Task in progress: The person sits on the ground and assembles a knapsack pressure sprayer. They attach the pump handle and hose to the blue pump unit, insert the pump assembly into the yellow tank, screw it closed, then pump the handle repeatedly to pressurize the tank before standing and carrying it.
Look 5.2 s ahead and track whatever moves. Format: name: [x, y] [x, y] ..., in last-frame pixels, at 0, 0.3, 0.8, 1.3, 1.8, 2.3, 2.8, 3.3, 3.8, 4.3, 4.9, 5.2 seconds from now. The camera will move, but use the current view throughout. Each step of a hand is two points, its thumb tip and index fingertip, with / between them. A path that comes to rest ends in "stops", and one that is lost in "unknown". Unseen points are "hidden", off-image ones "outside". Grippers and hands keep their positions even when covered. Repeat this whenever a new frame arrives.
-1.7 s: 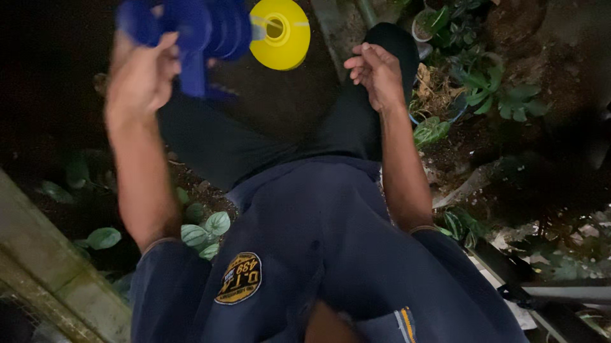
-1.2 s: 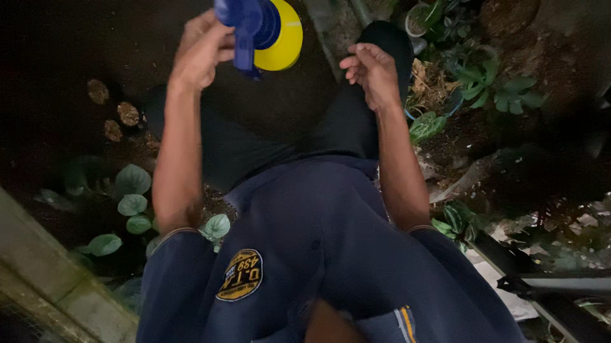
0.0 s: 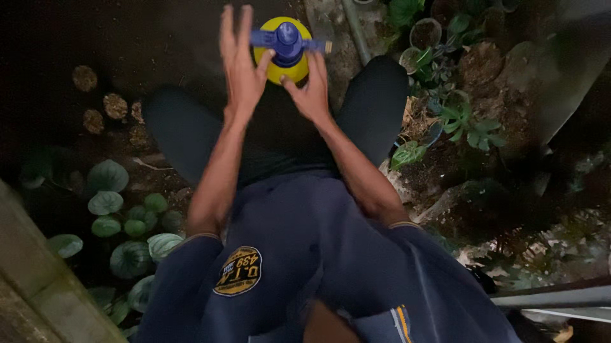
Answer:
blue sprayer pump head: [288, 44] [287, 41] [286, 42] [285, 38] [290, 33] [288, 42] [291, 43] [301, 47] [301, 37] [298, 28] [296, 46] [295, 50]
yellow sprayer tank: [284, 57] [282, 56] [280, 57] [277, 49] [275, 52] [282, 48] [290, 41] [298, 39] [295, 32] [283, 40] [278, 41] [279, 37]
left hand: [269, 55]/[249, 22] [272, 81]/[260, 56] [285, 66]/[252, 31] [282, 85]/[250, 65] [272, 79]/[241, 56] [301, 71]/[254, 35] [299, 68]/[266, 20] [300, 63]/[271, 21] [290, 57]/[271, 18] [302, 61]/[295, 57] [311, 47]/[305, 49] [313, 48]/[304, 47]
right hand: [288, 80]/[307, 53] [321, 73]/[320, 56] [311, 53]/[303, 18] [333, 48]/[329, 14] [326, 77]/[321, 57] [309, 63]/[312, 44] [294, 79]/[299, 66] [298, 76]/[298, 62] [287, 70]/[295, 57] outside [262, 13]/[289, 21] [270, 0]/[291, 14]

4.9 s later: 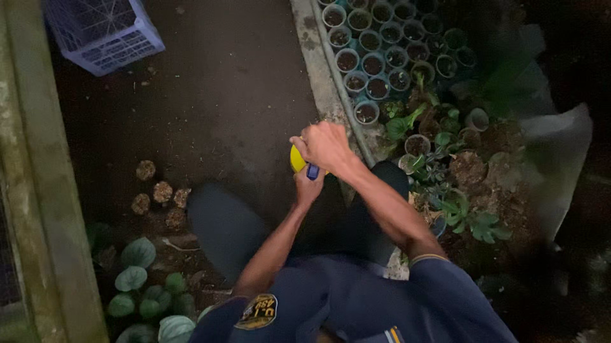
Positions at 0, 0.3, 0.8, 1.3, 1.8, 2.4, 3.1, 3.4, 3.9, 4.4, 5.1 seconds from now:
blue sprayer pump head: [314, 162] [313, 164] [314, 165] [314, 167] [314, 161] [314, 163] [312, 167] [312, 168] [312, 166] [311, 163] outside
yellow sprayer tank: [300, 157] [301, 154] [302, 155] [302, 156] [304, 156] [304, 157] [301, 158] [300, 158] [301, 157] [298, 154] [230, 77]
left hand: [326, 163]/[320, 164] [327, 163]/[320, 162] [327, 162]/[321, 164] [326, 163]/[320, 164] [325, 162]/[321, 165] [325, 162]/[321, 165] [324, 166]/[319, 167] [324, 166]/[319, 169] [325, 164]/[319, 168] [328, 154]/[321, 156] [324, 86]/[291, 123]
right hand: [292, 142]/[311, 147] [298, 133]/[312, 141] [301, 135]/[314, 142] [301, 135]/[314, 142] [306, 128]/[318, 136] [304, 131]/[316, 138] [303, 134]/[314, 141] [303, 135]/[312, 142] [302, 135]/[313, 141] [294, 130]/[306, 137] unknown

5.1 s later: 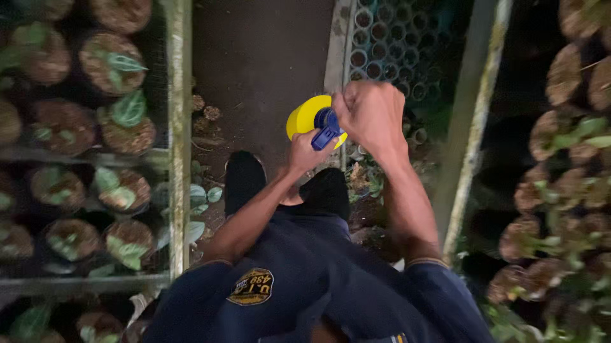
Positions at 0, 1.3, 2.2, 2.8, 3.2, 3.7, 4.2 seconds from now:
blue sprayer pump head: [328, 124] [283, 205] [269, 195] [260, 198] [255, 195] [261, 197] [264, 189]
yellow sprayer tank: [308, 119] [251, 182] [246, 170] [238, 171] [238, 170] [246, 169] [248, 163]
left hand: [335, 141]/[322, 144] [294, 221]/[277, 213] [285, 208]/[271, 200] [282, 210]/[269, 202] [280, 207]/[264, 202] [284, 210]/[266, 204] [288, 202]/[273, 196]
right hand: [337, 100]/[348, 110] [294, 212]/[316, 224] [263, 193]/[283, 202] [241, 189]/[265, 198] [243, 196]/[270, 207] [250, 195]/[274, 206] [248, 181]/[273, 193]

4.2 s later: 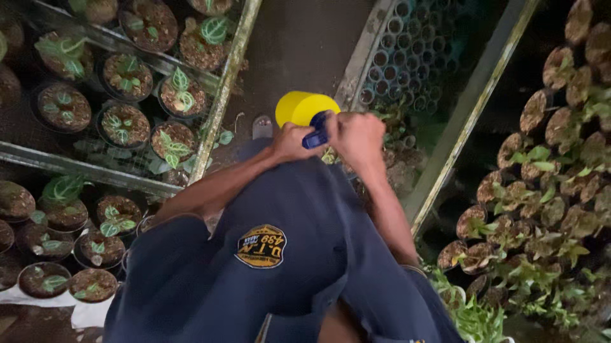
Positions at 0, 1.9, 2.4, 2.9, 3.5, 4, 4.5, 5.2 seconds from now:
blue sprayer pump head: [321, 128] [316, 112] [288, 151] [271, 177] [272, 179] [280, 199] [275, 198] [273, 207]
yellow sprayer tank: [304, 110] [320, 121] [283, 161] [270, 183] [265, 190] [257, 197] [254, 199] [254, 202]
left hand: [325, 147]/[313, 141] [322, 139]/[329, 141] [303, 178]/[300, 175] [282, 202]/[289, 200] [291, 203]/[286, 198] [297, 195]/[288, 196] [293, 197]/[284, 194] [289, 198]/[280, 199]

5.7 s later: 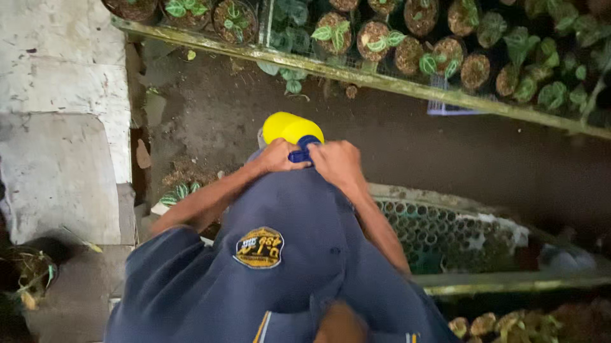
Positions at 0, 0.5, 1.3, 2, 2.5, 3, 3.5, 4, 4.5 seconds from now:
blue sprayer pump head: [305, 148] [304, 151] [306, 156] [270, 129] [90, 104] outside outside outside outside
yellow sprayer tank: [290, 131] [292, 132] [297, 138] [252, 116] [98, 123] outside outside outside outside
left hand: [310, 167]/[300, 159] [308, 167]/[301, 156] [308, 171]/[300, 164] [285, 140]/[273, 141] [133, 114]/[127, 121] outside outside outside outside
right hand: [315, 150]/[324, 160] [314, 151]/[323, 160] [314, 149]/[320, 159] [262, 108]/[277, 113] [70, 80]/[25, 55] outside outside outside outside

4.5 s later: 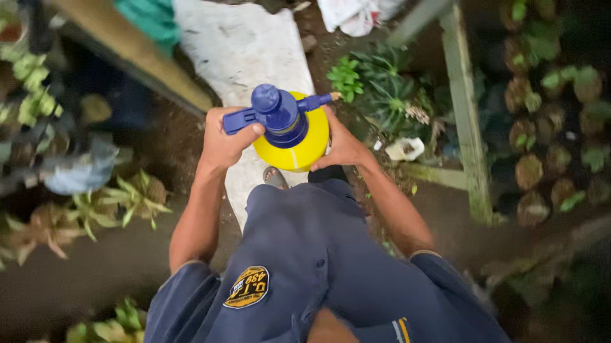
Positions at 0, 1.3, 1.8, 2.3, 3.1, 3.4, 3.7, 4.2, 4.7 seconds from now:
blue sprayer pump head: [277, 114] [380, 78] outside outside outside outside outside outside outside
yellow sprayer tank: [290, 139] [378, 88] outside outside outside outside outside outside outside
left hand: [263, 124]/[261, 126] [360, 83]/[354, 101] outside/[306, 2] outside outside outside outside outside outside
right hand: [311, 168]/[312, 100] [406, 104]/[422, 85] outside outside outside outside outside outside outside

